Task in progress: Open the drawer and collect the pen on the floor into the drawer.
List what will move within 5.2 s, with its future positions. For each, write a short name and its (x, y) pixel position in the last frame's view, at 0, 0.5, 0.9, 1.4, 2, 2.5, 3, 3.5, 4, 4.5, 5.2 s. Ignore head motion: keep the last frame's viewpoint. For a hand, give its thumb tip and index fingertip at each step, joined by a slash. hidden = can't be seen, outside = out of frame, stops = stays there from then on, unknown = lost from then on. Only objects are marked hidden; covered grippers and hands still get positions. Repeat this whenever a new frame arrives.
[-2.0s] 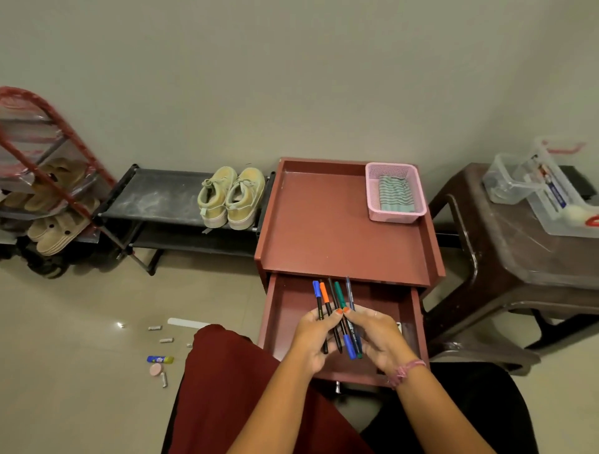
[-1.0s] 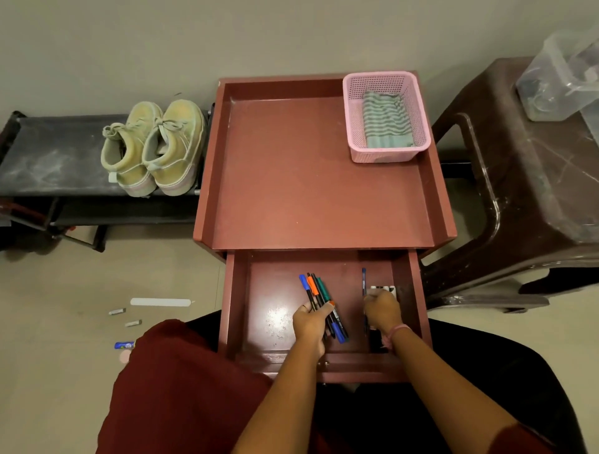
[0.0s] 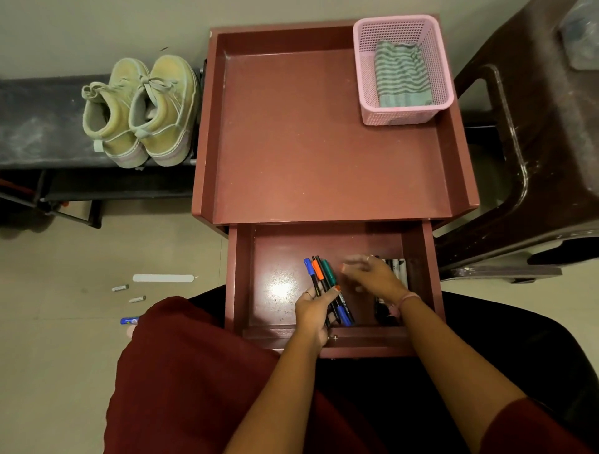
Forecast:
green-capped pen: (337, 289) (364, 286) (372, 290) stops
dark pen with wide blue cap: (334, 294) (325, 294) (327, 294) (332, 293) (363, 286) (367, 295) stops
orange-capped black pen: (324, 284) (316, 285) (319, 285) (323, 284) (319, 287) (328, 284) (338, 280) (360, 288) stops
blue-capped black pen: (315, 283) (309, 283) (310, 282) (316, 282) (312, 284) (321, 283) (326, 281) (317, 282) (334, 279) (359, 284) (360, 291)
left hand: (342, 292)/(338, 287) (333, 292)/(329, 288) (334, 293)/(330, 287) (339, 292)/(336, 287) (330, 291)/(328, 287) (334, 288)/(336, 285) (335, 288)/(336, 285) (317, 295)/(329, 290) (339, 295)/(336, 285) (316, 289)/(316, 282) (304, 292)/(305, 283)
right hand: (342, 273)/(342, 264) (358, 274)/(358, 257) (366, 277)/(367, 253) (352, 266)/(355, 251) (359, 265)/(358, 252) (366, 272)/(367, 251) (341, 263)/(339, 254) (363, 265)/(366, 259) (330, 266)/(330, 254) (352, 266)/(357, 254) (370, 263)/(363, 256)

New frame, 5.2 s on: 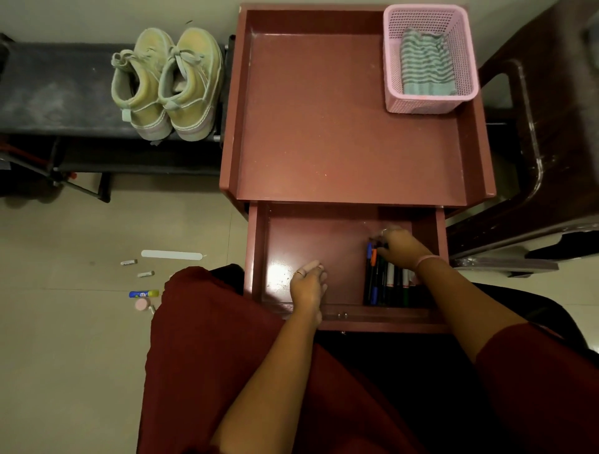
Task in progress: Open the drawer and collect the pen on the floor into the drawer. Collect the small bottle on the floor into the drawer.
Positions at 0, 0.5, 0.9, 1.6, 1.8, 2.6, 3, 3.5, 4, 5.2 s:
small white cylindrical battery: (128, 262) (128, 262) (128, 262) (128, 262) (128, 262) (128, 262) (128, 262) (128, 262) (130, 272) (154, 244)
small white cylindrical battery: (145, 274) (145, 274) (145, 274) (145, 274) (145, 274) (145, 274) (148, 275) (166, 262) (164, 255) (165, 224)
small white cylindrical battery: (152, 309) (152, 309) (152, 309) (152, 309) (152, 309) (150, 311) (139, 311) hidden hidden (159, 255)
small white cylindrical battery: hidden (181, 335) (181, 335) (181, 335) (181, 335) (149, 323) (131, 317) hidden hidden (146, 264)
left hand: (320, 270)/(320, 263) (233, 249)/(234, 235) (83, 263)/(83, 251) (132, 325)/(135, 323) (164, 328)/(158, 332) (154, 307)/(146, 315) (132, 305)/(137, 306) (134, 258)/(119, 267) (132, 266)/(133, 274) (149, 226)/(165, 216)
right hand: (383, 247)/(375, 240) (361, 249)/(349, 243) (203, 253)/(197, 247) (147, 268)/(145, 267) (158, 277)/(156, 273) (142, 267)/(150, 269) (151, 273)/(154, 270) (168, 266)/(168, 267) (168, 259)/(167, 260) (177, 232)/(167, 227)

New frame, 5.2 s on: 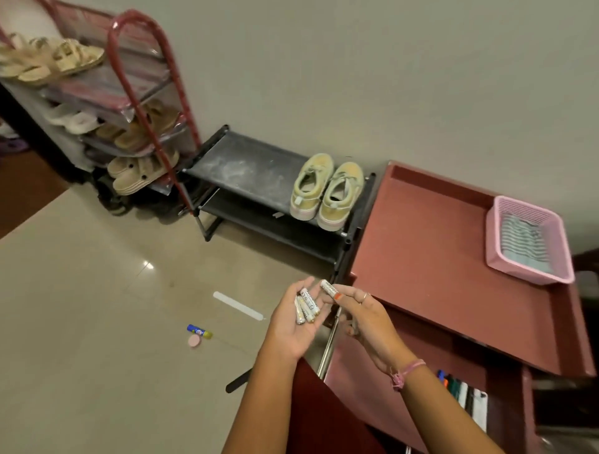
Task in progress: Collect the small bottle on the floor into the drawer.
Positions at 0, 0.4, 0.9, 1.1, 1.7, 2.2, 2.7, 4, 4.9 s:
small white cylindrical battery: (329, 289) (397, 348) hidden hidden hidden hidden hidden hidden hidden
small white cylindrical battery: hidden (419, 354) (439, 400) (432, 412) (428, 425) stops
left hand: (314, 285)/(324, 282) (392, 334)/(385, 320) (404, 356)/(399, 342) (396, 349)/(395, 339) (394, 350)/(395, 339) (407, 364)/(408, 353) (400, 356)/(401, 344) stops
right hand: (338, 299)/(329, 291) (402, 349)/(395, 335) (445, 400)/(446, 392) (432, 406)/(434, 399) (424, 404)/(426, 401) (422, 375)/(407, 369) (416, 397)/(424, 395) (414, 391)/(419, 388) (406, 369)/(395, 367)

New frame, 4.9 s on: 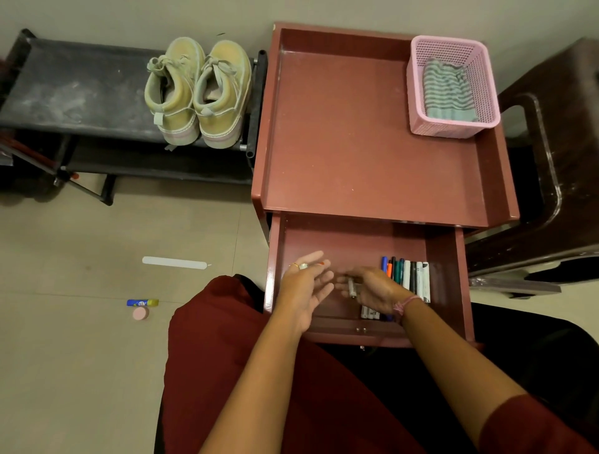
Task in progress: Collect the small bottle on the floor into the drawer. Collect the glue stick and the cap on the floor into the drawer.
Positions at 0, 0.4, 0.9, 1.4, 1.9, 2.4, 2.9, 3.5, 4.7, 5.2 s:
blue and yellow glue stick: (142, 302) (142, 302) (142, 302) (142, 302) (142, 302) (142, 302) (142, 302) hidden (141, 302) (156, 292)
round pink cap: (139, 314) (139, 314) (139, 314) (139, 314) (139, 314) (139, 314) (139, 314) hidden (141, 313) (151, 304)
left hand: (324, 266)/(325, 254) (315, 266)/(323, 253) (322, 267)/(326, 253) (320, 263)/(325, 253) (318, 259)/(323, 248) (318, 258)/(324, 248) (299, 254)/(304, 240) (53, 303)/(54, 294) (145, 311)/(140, 310) (156, 303)/(151, 297)
right hand: (345, 273)/(334, 274) (355, 286)/(361, 282) (354, 287)/(355, 290) (354, 272)/(343, 273) (346, 297)/(354, 292) (351, 305)/(352, 296) (335, 283)/(328, 277) (80, 272)/(84, 272) (149, 306)/(147, 299) (160, 302)/(162, 299)

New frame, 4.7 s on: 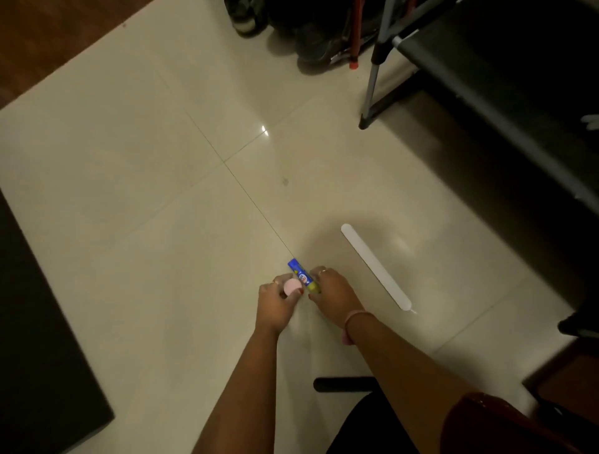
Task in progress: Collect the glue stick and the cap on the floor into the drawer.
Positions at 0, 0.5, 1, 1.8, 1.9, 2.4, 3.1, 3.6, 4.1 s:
blue and yellow glue stick: (303, 275) (330, 285) (416, 305) hidden hidden hidden outside outside outside
round pink cap: (292, 286) (315, 296) (392, 321) hidden hidden hidden outside outside outside
left hand: (299, 292)/(294, 280) (322, 302)/(323, 289) (404, 335)/(397, 309) unknown
right hand: (309, 292)/(311, 278) (326, 304)/(328, 300) (405, 339)/(401, 330) unknown

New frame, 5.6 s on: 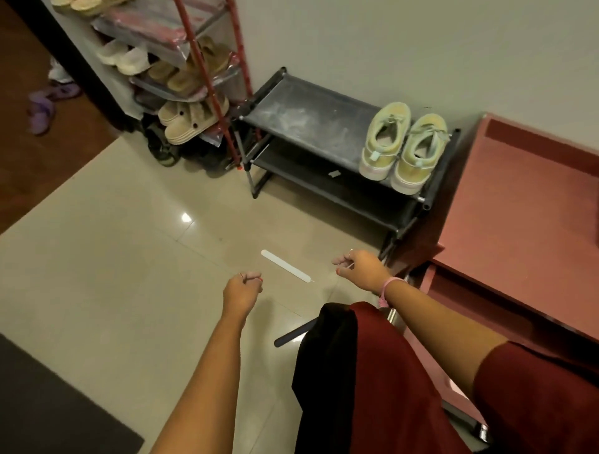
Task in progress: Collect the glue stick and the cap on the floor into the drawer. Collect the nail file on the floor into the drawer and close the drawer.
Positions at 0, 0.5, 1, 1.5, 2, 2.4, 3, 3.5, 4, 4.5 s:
white nail file: (285, 266) (285, 266) (287, 267) (286, 272) (303, 263) (333, 249) (496, 322) (521, 366) (473, 348) (458, 345)
black nail file: (297, 332) (297, 332) (300, 329) (298, 332) (299, 303) (283, 280) (384, 270) (523, 327) (495, 314) (484, 308)
left hand: (256, 284)/(261, 280) (266, 313)/(270, 314) (288, 337)/(273, 328) (284, 339)/(278, 340) (280, 316)/(280, 317) (268, 302)/(263, 306) (349, 284)/(343, 276) (462, 314)/(467, 316) (444, 300)/(442, 303) (438, 296)/(432, 300)
right hand: (342, 267)/(334, 266) (319, 274)/(316, 271) (304, 279)/(309, 272) (303, 281)/(307, 280) (321, 266)/(322, 266) (356, 260)/(355, 257) (569, 347)/(561, 341) (582, 402)/(571, 393) (519, 373)/(515, 369) (513, 364)/(507, 370)

